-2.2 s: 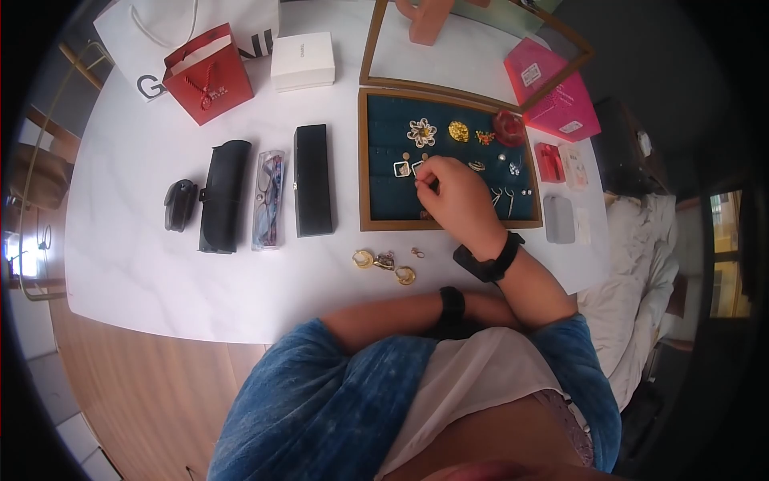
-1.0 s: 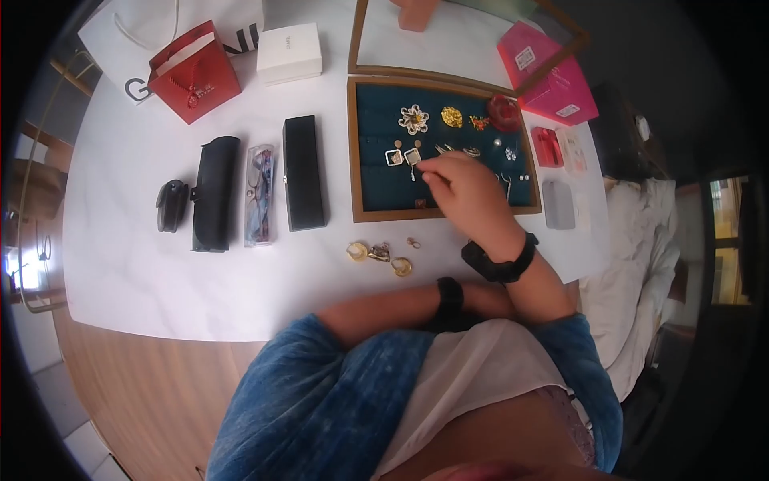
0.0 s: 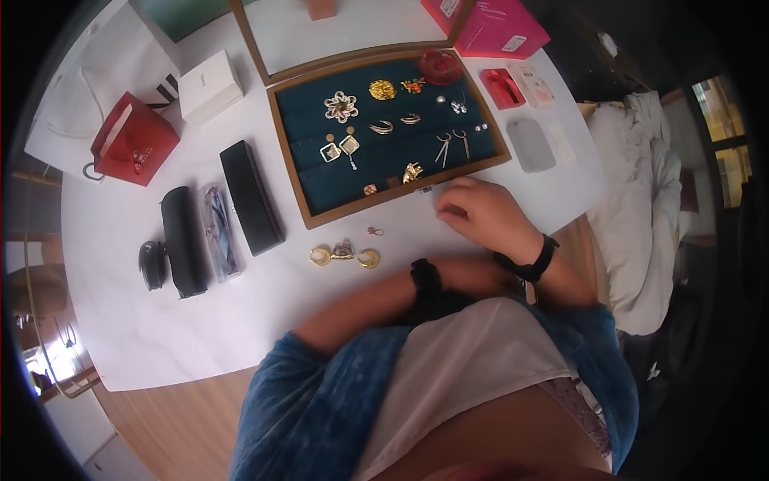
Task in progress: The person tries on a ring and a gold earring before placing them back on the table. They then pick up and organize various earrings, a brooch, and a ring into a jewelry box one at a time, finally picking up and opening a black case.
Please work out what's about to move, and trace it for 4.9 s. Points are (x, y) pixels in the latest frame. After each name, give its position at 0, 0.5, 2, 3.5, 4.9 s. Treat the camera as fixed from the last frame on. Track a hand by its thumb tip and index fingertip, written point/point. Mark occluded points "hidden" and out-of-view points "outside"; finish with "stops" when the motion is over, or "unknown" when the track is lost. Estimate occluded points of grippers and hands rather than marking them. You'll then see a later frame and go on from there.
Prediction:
pearl stud earring: (422, 198) (399, 178) (371, 152) stops
pearl stud earring: hidden (432, 211) (440, 210) hidden (382, 148)
left hand: (512, 297)/(522, 294) (517, 294)/(525, 285) (523, 295)/(525, 293) (518, 282)/(523, 278) (513, 316)/(513, 311)
right hand: (445, 218)/(445, 207) (407, 180)/(404, 172) (450, 215)/(445, 206) (382, 151)/(380, 144) (493, 244)/(489, 238)

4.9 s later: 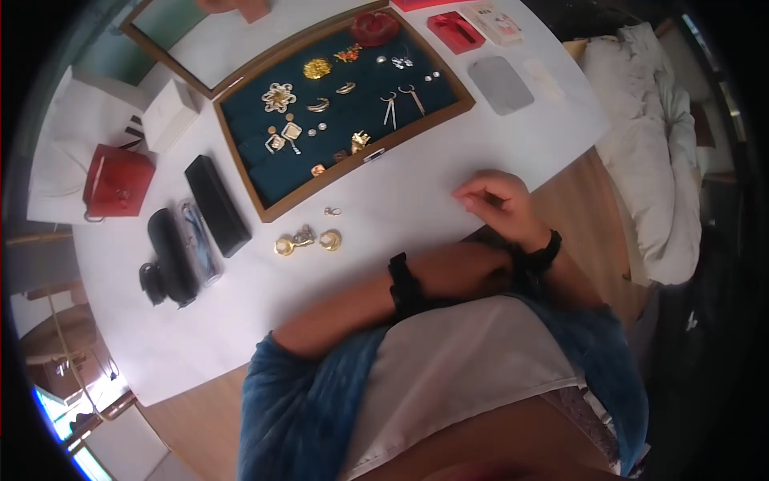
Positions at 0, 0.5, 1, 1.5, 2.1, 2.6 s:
small rose-gold hoop earring: (333, 212) (333, 212) hidden hidden (341, 161) (313, 163)
left hand: (505, 284)/(507, 277) (506, 267)/(510, 259) (499, 255)/(505, 227) (496, 261)/(505, 245) (499, 265)/(513, 254) (505, 267)/(516, 262)
right hand: (467, 202)/(460, 197) (384, 217)/(373, 208) (337, 216)/(335, 211) (335, 193)/(326, 186) (342, 164)/(328, 154) (316, 164)/(305, 156)

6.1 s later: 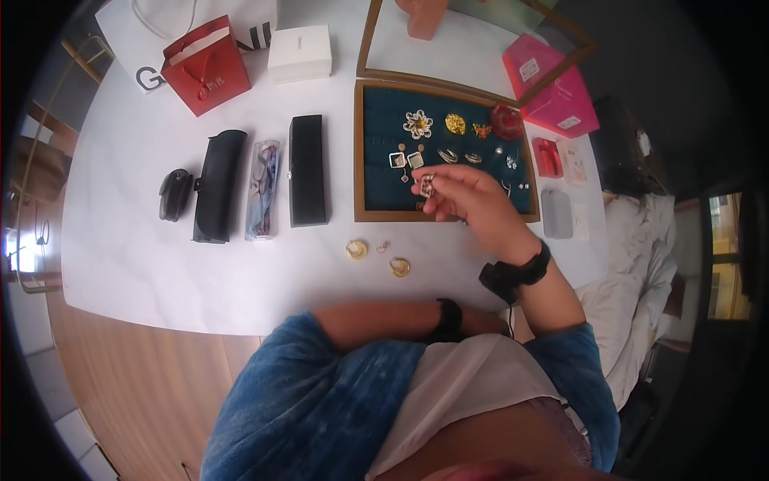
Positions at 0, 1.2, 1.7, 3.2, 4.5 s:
wide silver ring: (427, 185) (388, 102) (383, 110) stops
small rose-gold hoop earring: (383, 247) (383, 247) (383, 247) (390, 168) (404, 177)
right hand: (435, 181)/(414, 177) (391, 107)/(386, 103) (393, 150)/(385, 138) (398, 169)/(390, 162) (397, 186)/(396, 170)

